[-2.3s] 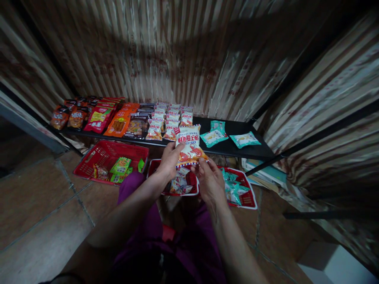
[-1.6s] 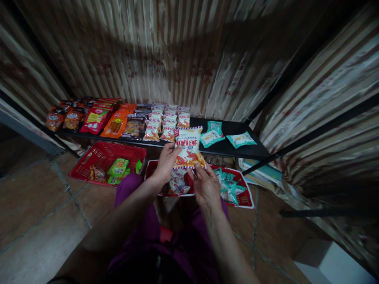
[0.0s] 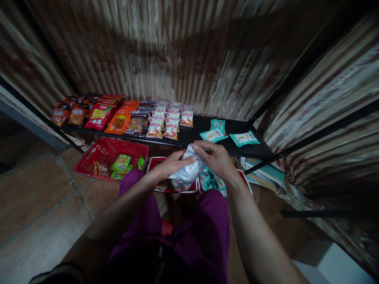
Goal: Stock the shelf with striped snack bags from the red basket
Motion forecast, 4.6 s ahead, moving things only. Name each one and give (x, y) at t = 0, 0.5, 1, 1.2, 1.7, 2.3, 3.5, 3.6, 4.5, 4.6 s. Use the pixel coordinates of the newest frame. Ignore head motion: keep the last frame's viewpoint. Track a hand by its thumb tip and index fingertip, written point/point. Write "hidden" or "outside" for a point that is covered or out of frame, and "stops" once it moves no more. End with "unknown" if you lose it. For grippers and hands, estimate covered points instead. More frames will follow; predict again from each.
striped white and orange snack bag: (189, 166) (196, 161) (194, 164) (188, 160) (189, 160) (187, 166) (189, 157) (188, 158) (187, 165) (189, 167)
left hand: (197, 159)/(197, 159) (190, 165)/(193, 163) (183, 163)/(186, 171) (179, 161)/(181, 167) (178, 161)/(180, 164) (182, 155)/(186, 156) (174, 139)/(170, 132) (180, 141)/(179, 136) (183, 143)/(179, 149) (183, 145)/(179, 150)
right hand: (193, 147)/(190, 145) (201, 141)/(198, 143) unknown

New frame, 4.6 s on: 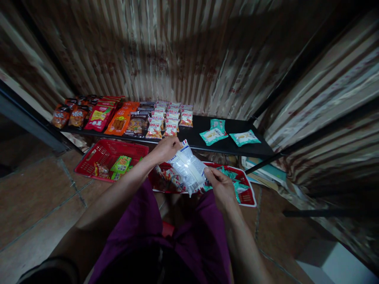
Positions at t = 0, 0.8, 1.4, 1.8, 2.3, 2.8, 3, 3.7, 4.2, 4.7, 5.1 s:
striped white and orange snack bag: (188, 167) (191, 166) (198, 163) (198, 160) (201, 155) (202, 137) (198, 136) (195, 131) (195, 130) (194, 128) (193, 127)
left hand: (182, 145)/(179, 150) (182, 145)/(180, 148) (190, 142)/(189, 146) (195, 140)/(190, 144) (195, 141)/(192, 144) (199, 143)/(195, 141) (195, 139)/(191, 136) (193, 136)/(191, 128) (193, 136)/(192, 128) (191, 132)/(190, 131) (190, 131)/(190, 129)
right hand: (204, 168)/(200, 169) (195, 178)/(198, 160) (205, 169)/(205, 166) (206, 169)/(205, 167) (204, 162)/(204, 161) (202, 145)/(202, 146) (199, 144)/(200, 143) (204, 126)/(210, 122) (197, 121)/(197, 123) (194, 117)/(193, 118) (195, 114)/(196, 114)

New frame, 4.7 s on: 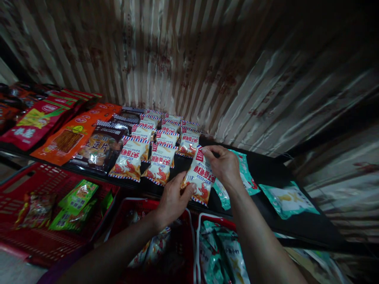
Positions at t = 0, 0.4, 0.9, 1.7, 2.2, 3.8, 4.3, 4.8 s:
striped white and orange snack bag: (200, 176) (199, 174) (197, 164) (193, 151) (189, 151) stops
left hand: (193, 184)/(192, 175) (191, 179)/(192, 172) (190, 177)/(189, 163) (189, 179)/(186, 162) (188, 180)/(185, 163) (193, 212)/(202, 210) unknown
right hand: (202, 150)/(200, 151) (205, 146)/(205, 144) (205, 165)/(211, 158) (200, 152)/(205, 148) (197, 154)/(200, 151) (203, 212)/(201, 201) (193, 279)/(178, 275) (153, 257)/(161, 221)

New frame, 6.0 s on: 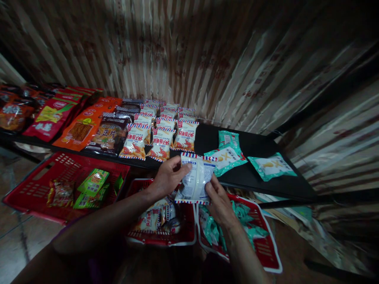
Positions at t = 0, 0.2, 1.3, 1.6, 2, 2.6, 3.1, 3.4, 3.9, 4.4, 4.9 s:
striped white and orange snack bag: (196, 179) (197, 179) (195, 181) (196, 176) (197, 175) (199, 170) (198, 170) (197, 167) (194, 173) (196, 181) (211, 178)
left hand: (193, 166)/(190, 168) (195, 166)/(193, 168) (191, 155)/(187, 168) (186, 149)/(182, 163) (185, 147)/(184, 159) (183, 147)/(186, 153) (185, 150)/(188, 152) (187, 148)/(188, 150) (188, 150)/(188, 162) unknown
right hand: (205, 181)/(201, 167) (206, 179)/(200, 168) (208, 180)/(204, 170) (199, 202)/(205, 175) (196, 197)/(216, 176) (216, 184)/(212, 177) (218, 185)/(213, 178) (215, 185)/(223, 172) (178, 203)/(204, 172) (186, 198)/(208, 174) (224, 188)/(220, 173)

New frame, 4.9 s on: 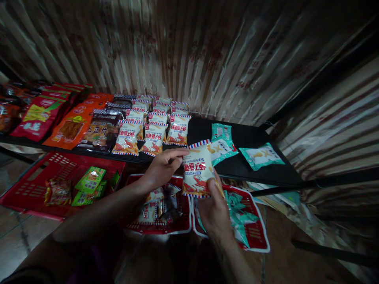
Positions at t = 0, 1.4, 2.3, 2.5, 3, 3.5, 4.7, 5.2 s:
striped white and orange snack bag: (200, 170) (182, 179) (194, 183) (201, 172) (202, 172) (195, 166) (193, 161) (188, 146)
left hand: (183, 161)/(191, 155) (178, 154)/(178, 158) (182, 156)/(184, 156) (192, 171)/(188, 170) (191, 176)/(188, 182) (186, 164)/(183, 170) (187, 167)/(181, 172) (172, 161)/(178, 148)
right hand: (211, 178)/(209, 165) (197, 183)/(193, 177) (201, 176)/(199, 174) (211, 170)/(209, 169) (216, 169)/(208, 167) (206, 176)/(206, 176) (215, 176)/(202, 174) (190, 156)/(192, 152)

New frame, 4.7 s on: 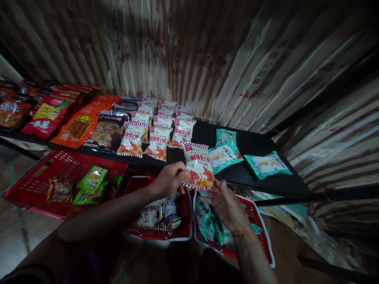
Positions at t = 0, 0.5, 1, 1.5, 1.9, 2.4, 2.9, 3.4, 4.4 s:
striped white and orange snack bag: (198, 166) (193, 150) (186, 144) (186, 142) (185, 142) (184, 143) (182, 145) (181, 145) (172, 148)
left hand: (191, 173)/(185, 177) (176, 165)/(182, 153) (175, 161)/(177, 148) (177, 165)/(178, 150) (178, 170)/(181, 153) (178, 168)/(180, 151) (172, 171)/(177, 156) (173, 172)/(180, 158) (156, 161)/(161, 151)
right hand: (221, 183)/(207, 181) (195, 161)/(196, 157) (189, 153)/(190, 150) (188, 155)/(194, 147) (186, 156)/(198, 144) (184, 157)/(193, 144) (184, 159)/(194, 147) (183, 160)/(192, 148) (172, 157)/(175, 145)

